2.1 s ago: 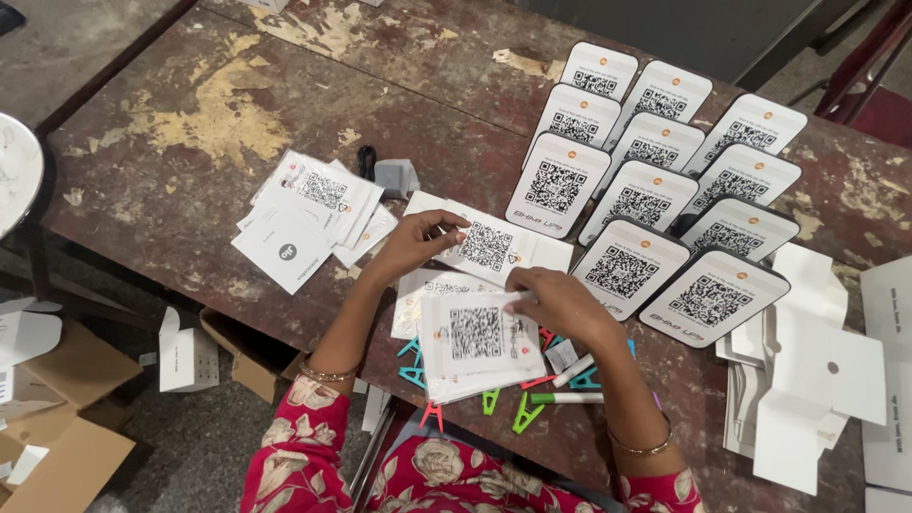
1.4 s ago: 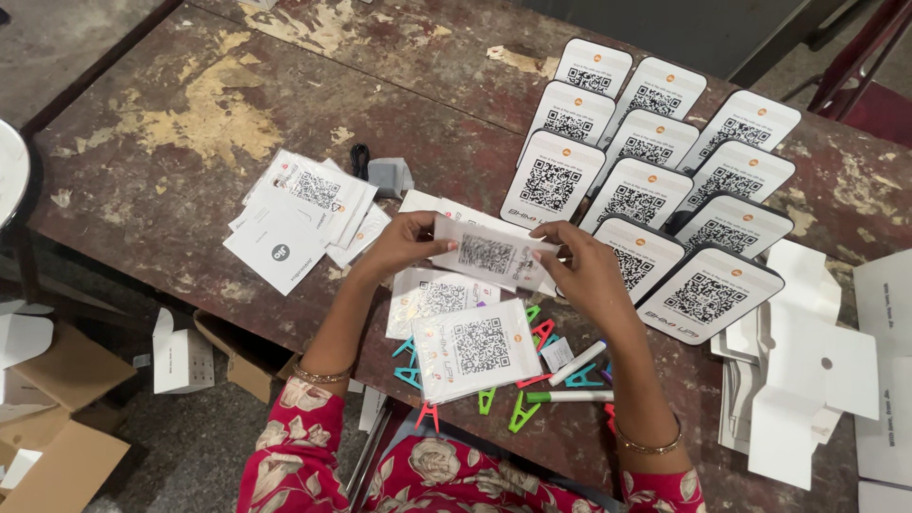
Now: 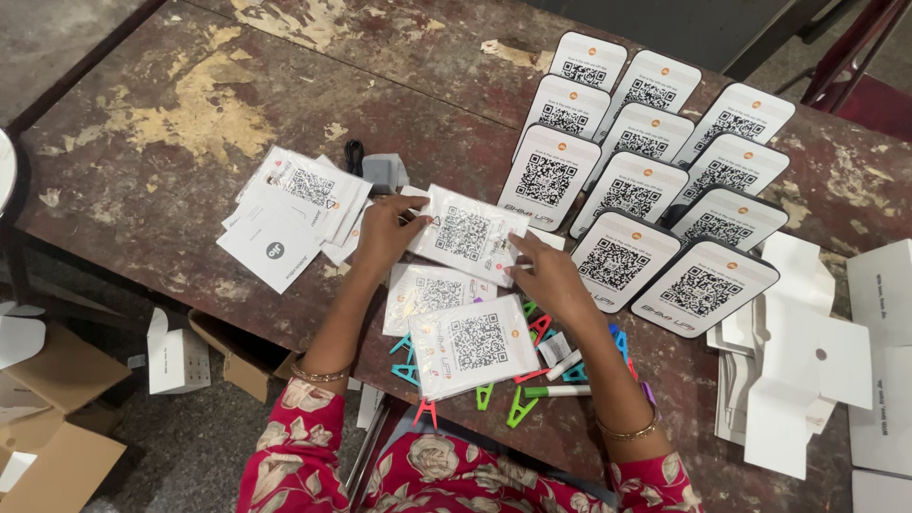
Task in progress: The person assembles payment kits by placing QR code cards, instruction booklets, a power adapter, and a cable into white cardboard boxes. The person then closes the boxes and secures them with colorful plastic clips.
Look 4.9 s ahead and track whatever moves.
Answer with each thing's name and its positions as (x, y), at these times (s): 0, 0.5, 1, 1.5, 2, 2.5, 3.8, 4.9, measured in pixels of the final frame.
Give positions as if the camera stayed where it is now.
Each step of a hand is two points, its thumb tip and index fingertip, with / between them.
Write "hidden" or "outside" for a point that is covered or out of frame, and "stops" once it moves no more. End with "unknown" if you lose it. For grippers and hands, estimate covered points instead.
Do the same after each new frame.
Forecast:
QR code card in plastic sleeve: (475, 343) (475, 343) (475, 343) (471, 339) (479, 312) (485, 244) (473, 238) (474, 240)
left hand: (429, 221)/(426, 200) (432, 227)/(425, 208) (438, 232)/(431, 216) (451, 273)/(465, 252) (449, 280)/(463, 255) (438, 233)/(442, 220) (435, 224)/(426, 198) (441, 267)/(438, 214)
right hand: (511, 273)/(513, 236) (499, 296)/(503, 245) (506, 288)/(504, 249) (510, 315)/(506, 293) (516, 273)/(522, 274) (536, 234)/(541, 208) (514, 264)/(519, 228) (496, 288)/(492, 253)

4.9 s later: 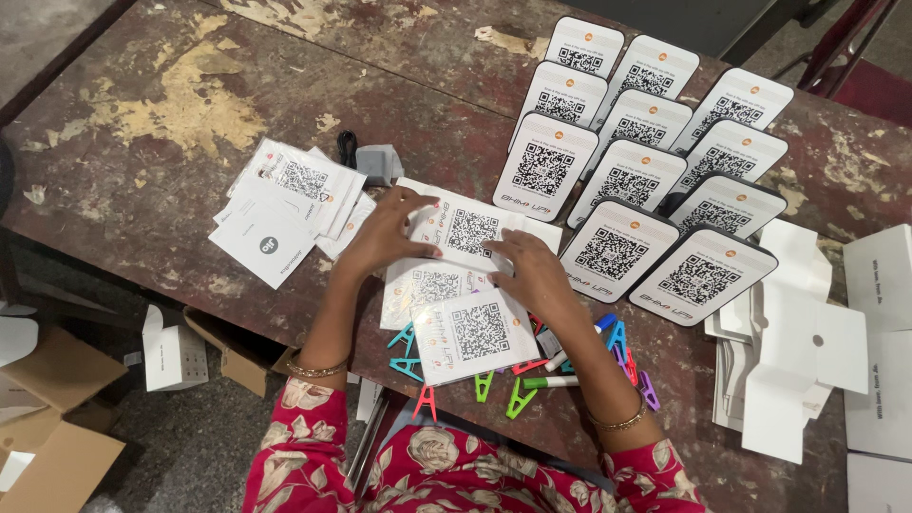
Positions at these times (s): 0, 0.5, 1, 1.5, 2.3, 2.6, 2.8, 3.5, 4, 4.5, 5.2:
QR code card in plastic sleeve: (435, 288) (435, 288) (435, 288) (428, 290) (453, 220) (456, 223) (456, 223) (459, 229) (461, 230) (460, 227) (471, 231)
left hand: (436, 260)/(432, 206) (428, 262)/(430, 217) (400, 296)/(384, 248) (396, 279)/(383, 258) (415, 183)/(413, 172) (423, 192)/(413, 172) (423, 194)/(417, 181) (427, 205)/(427, 186) (424, 205)/(426, 184) (432, 206)/(433, 183) (454, 217)/(458, 198)
right hand: (491, 280)/(487, 245) (492, 277)/(489, 243) (491, 275)/(490, 243) (491, 275)/(489, 242) (520, 237)/(504, 213) (508, 243)/(530, 195) (505, 245)/(510, 211) (503, 254)/(510, 225) (483, 279)/(504, 231) (489, 275)/(500, 235) (498, 303)/(496, 290)

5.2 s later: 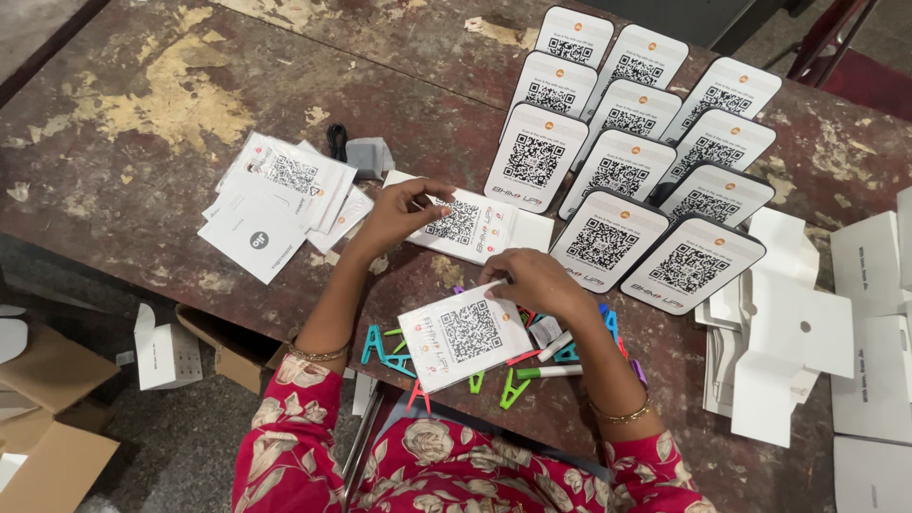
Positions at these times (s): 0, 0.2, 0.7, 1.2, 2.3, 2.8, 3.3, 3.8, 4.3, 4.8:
QR code card in plastic sleeve: (466, 333) (466, 308) (471, 214) (463, 219) (464, 224) (463, 222) (464, 225) (466, 223) (463, 225) (457, 222)
teal plastic clip: (373, 343) (373, 343) (373, 343) (373, 343) (373, 343) (373, 343) (376, 321) (388, 299) stops
teal plastic clip: (398, 363) (398, 363) (398, 363) (398, 363) (398, 363) (398, 363) (407, 339) (415, 315) (422, 321) (422, 321)
green plastic clip: (395, 339) (395, 339) (395, 339) (395, 339) (395, 339) (395, 339) (407, 333) (421, 316) (435, 299) (435, 299)
orange plastic clip: hidden hidden (440, 341) (440, 341) (440, 341) (440, 341) (452, 326) (455, 323) (458, 319) (462, 314)
left hand: (447, 212)/(451, 193) (444, 212)/(459, 209) (435, 203)/(433, 184) (431, 208)/(419, 183) (432, 261)/(439, 197) (427, 258)/(440, 202) (431, 261)/(443, 204) (428, 260)/(441, 204) (436, 252)/(437, 208) (436, 212)/(429, 202)
right hand: (493, 297)/(490, 284) (492, 267)/(490, 262) (512, 217)/(522, 187) (490, 263)/(499, 209) (484, 274)/(480, 236) (416, 370)/(400, 332) (403, 403)/(373, 389) (416, 351)/(399, 317) (453, 298)/(445, 278) (444, 288)/(452, 238)

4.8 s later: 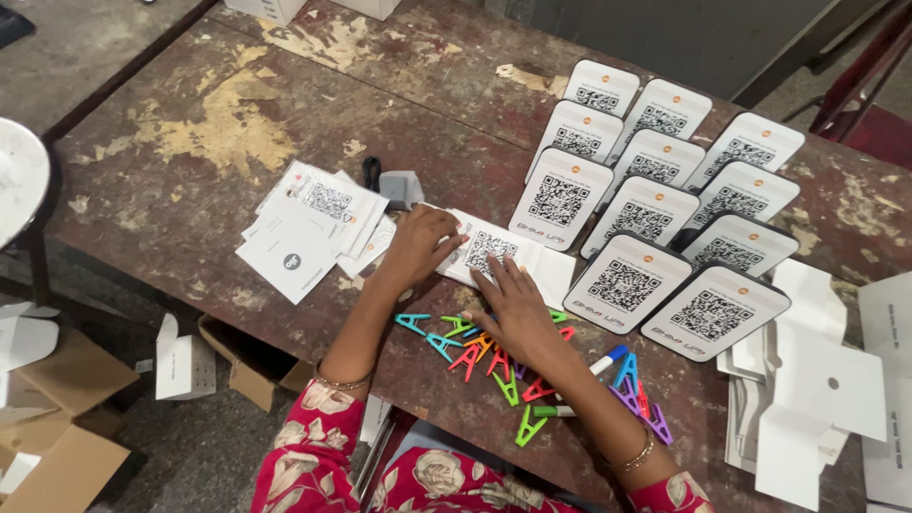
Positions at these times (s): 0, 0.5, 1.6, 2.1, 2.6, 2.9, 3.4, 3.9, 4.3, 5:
QR code card in plastic sleeve: (328, 201) (313, 192) (446, 189) (455, 236) (479, 249) (476, 253) (469, 244) (476, 236) (477, 240) (475, 251)
left hand: (461, 241)/(455, 231) (390, 209)/(351, 172) (401, 199)/(405, 190) (397, 197)/(404, 195) (416, 206)/(435, 178) (430, 205)/(453, 186) (436, 215)/(440, 192) (439, 220)/(435, 185) (443, 228)/(435, 199) (440, 232)/(435, 216)
right hand: (465, 315)/(475, 267) (464, 314)/(474, 269) (468, 306)/(480, 263) (550, 251)/(500, 250) (523, 277)/(513, 250) (524, 276)/(539, 230) (515, 273)/(549, 227) (523, 268)/(548, 230) (515, 278)/(534, 238) (513, 289)/(529, 249)

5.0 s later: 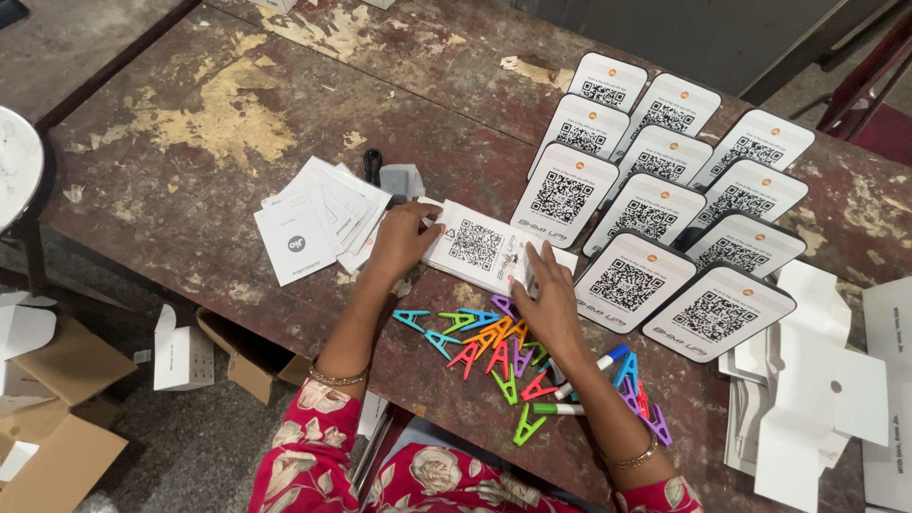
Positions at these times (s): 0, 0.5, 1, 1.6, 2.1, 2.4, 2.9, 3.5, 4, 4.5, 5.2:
white Jio booklet: (295, 241) (295, 241) (295, 241) (295, 241) (297, 235) (295, 230) (288, 235) (435, 228) stops
white booklet with device picture: hidden hidden hidden hidden hidden hidden hidden (398, 210) (398, 210) (406, 214) (423, 275)
left hand: (441, 227)/(437, 210) (442, 285)/(452, 213) (436, 279)/(453, 218) (437, 229)/(415, 186) (378, 219)/(373, 182) (370, 207)/(375, 187) (367, 205)/(301, 172) (375, 207)/(309, 173) (374, 181)/(367, 182) (407, 204)/(395, 182) (436, 260)/(448, 238)
right hand: (515, 285)/(532, 244) (509, 286)/(529, 244) (508, 287)/(527, 245) (508, 288)/(525, 247) (506, 287)/(521, 247) (506, 288)/(520, 249) (506, 288)/(517, 250) (506, 287)/(516, 249) (506, 289)/(515, 253) (506, 288)/(513, 252) (507, 261)/(510, 227)

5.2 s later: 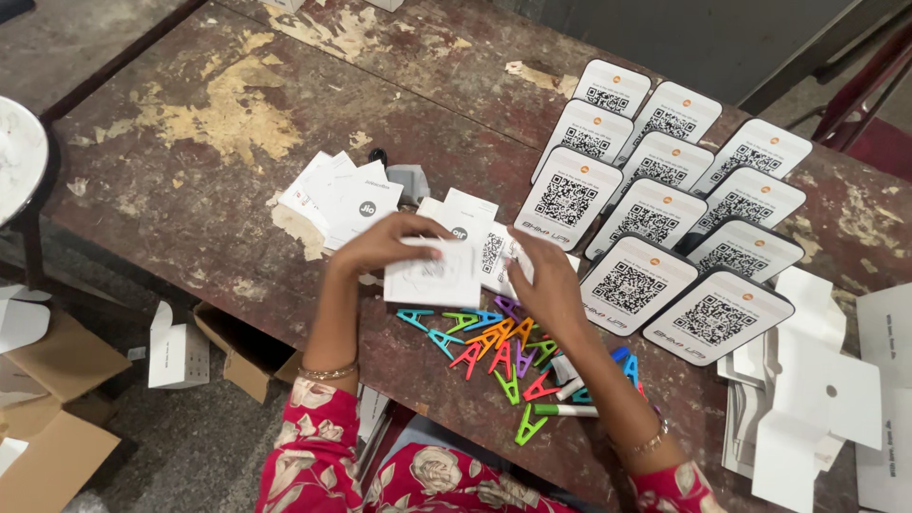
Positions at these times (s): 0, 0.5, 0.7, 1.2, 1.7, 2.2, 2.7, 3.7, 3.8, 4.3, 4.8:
QR code card in plastic sleeve: hidden hidden hidden hidden (321, 185) (321, 185) (321, 185) (361, 206) (363, 206) (440, 218) (489, 231)
white Jio booklet: (465, 221) (453, 227) (448, 220) (447, 219) (470, 312) (474, 330) stops
white booklet with device picture: (432, 271) (420, 306) (420, 306) (420, 306) (420, 306) (420, 306) (420, 306) hidden hidden hidden hidden
white Jio booklet: (365, 211) (373, 214) (371, 202) (372, 207) (425, 283) (412, 310) stops
white Jio booklet: hidden hidden hidden (372, 205) (372, 205) (364, 205) (386, 235) (435, 302) stops
left hand: (440, 261)/(451, 240) (395, 197)/(372, 173) (392, 220)/(337, 172) (366, 183)/(366, 181) (448, 253)/(458, 239) (369, 204)/(323, 170) (382, 197)/(362, 173) (374, 213)/(334, 174) (375, 214)/(336, 175) (389, 197)/(388, 172) (443, 223)/(445, 191)
right hand: (509, 264)/(513, 231) (449, 231)/(465, 179) (446, 234)/(467, 178) (467, 190)/(467, 176) (478, 277)/(477, 263) (441, 251)/(442, 231) (406, 230)/(421, 177) (417, 228)/(416, 206) (401, 224)/(409, 195) (490, 196)/(483, 179) (530, 240)/(534, 217)

